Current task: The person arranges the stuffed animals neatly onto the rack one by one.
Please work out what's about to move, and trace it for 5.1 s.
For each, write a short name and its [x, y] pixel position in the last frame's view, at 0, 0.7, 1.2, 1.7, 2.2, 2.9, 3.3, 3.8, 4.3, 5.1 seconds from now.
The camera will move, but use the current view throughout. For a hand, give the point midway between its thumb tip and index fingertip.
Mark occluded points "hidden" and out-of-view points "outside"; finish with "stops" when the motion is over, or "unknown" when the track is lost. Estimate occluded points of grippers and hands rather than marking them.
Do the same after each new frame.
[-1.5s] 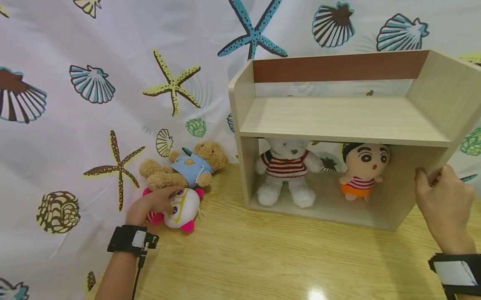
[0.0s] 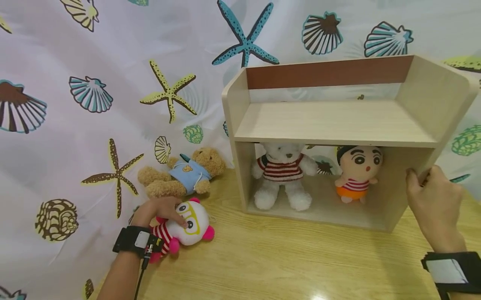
pink and white panda plush with yellow glasses: [180, 229] [187, 218] [193, 210] [198, 187] [205, 180] [215, 163] [231, 154] [248, 138] [256, 127] [261, 99]
left hand: [189, 211] [200, 200] [203, 187] [200, 168] [205, 162] [210, 147] [223, 139] [238, 126] [243, 113] [247, 85]

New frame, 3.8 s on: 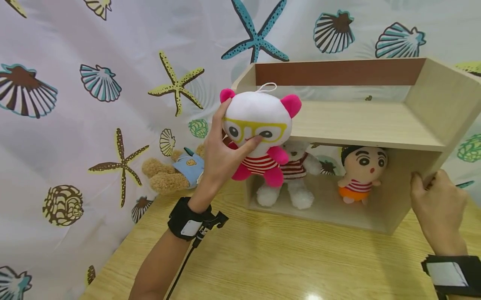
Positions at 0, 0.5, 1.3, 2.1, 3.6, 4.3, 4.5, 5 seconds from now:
pink and white panda plush with yellow glasses: [258, 133] [267, 122] [274, 95] [279, 75] [282, 70] stops
left hand: [248, 121] [253, 108] [259, 80] [269, 63] [272, 56] stops

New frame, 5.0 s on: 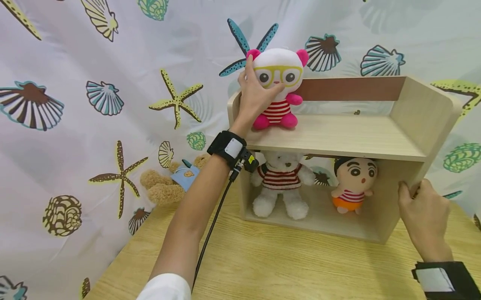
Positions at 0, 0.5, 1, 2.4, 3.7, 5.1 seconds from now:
left hand: [267, 73] [269, 73] [270, 70] [250, 66] [201, 110] [205, 141]

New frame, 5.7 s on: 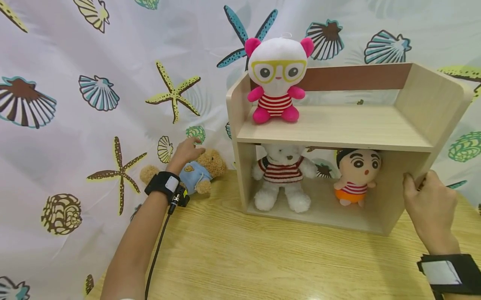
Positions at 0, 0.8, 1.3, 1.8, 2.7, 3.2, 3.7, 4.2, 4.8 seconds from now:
brown teddy bear in blue shirt: [192, 176] [192, 176] [192, 176] [193, 177] [196, 178] [197, 179] [196, 185] [194, 190] [189, 194]
left hand: [207, 145] [203, 157] [201, 161] [199, 163] [203, 171] [206, 169] [206, 175] [205, 177] [199, 174]

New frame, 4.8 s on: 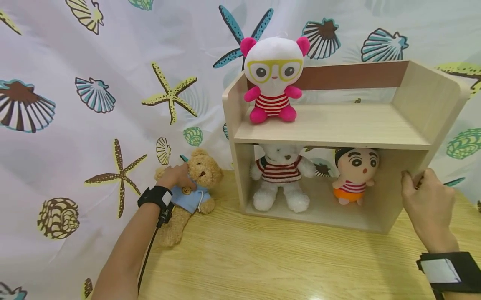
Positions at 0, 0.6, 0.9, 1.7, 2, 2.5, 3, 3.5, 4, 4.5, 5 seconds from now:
brown teddy bear in blue shirt: [188, 195] [186, 195] [186, 194] [187, 186] [187, 182] [189, 177] [186, 170] [191, 165] [200, 161] [209, 158] [223, 151]
left hand: [198, 175] [194, 177] [194, 177] [194, 167] [194, 159] [191, 152] [186, 145] [188, 139] [197, 133] [204, 132] [215, 123]

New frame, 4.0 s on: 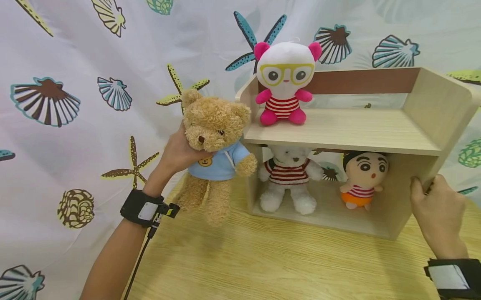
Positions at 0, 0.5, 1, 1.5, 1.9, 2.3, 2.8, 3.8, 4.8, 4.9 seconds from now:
brown teddy bear in blue shirt: [211, 159] [221, 157] [235, 150] [247, 144] [257, 134] [270, 126] [279, 114] [294, 93] [333, 76] [338, 76]
left hand: [209, 133] [216, 131] [228, 123] [239, 115] [248, 104] [259, 94] [265, 85] [281, 68] [317, 54] [322, 53]

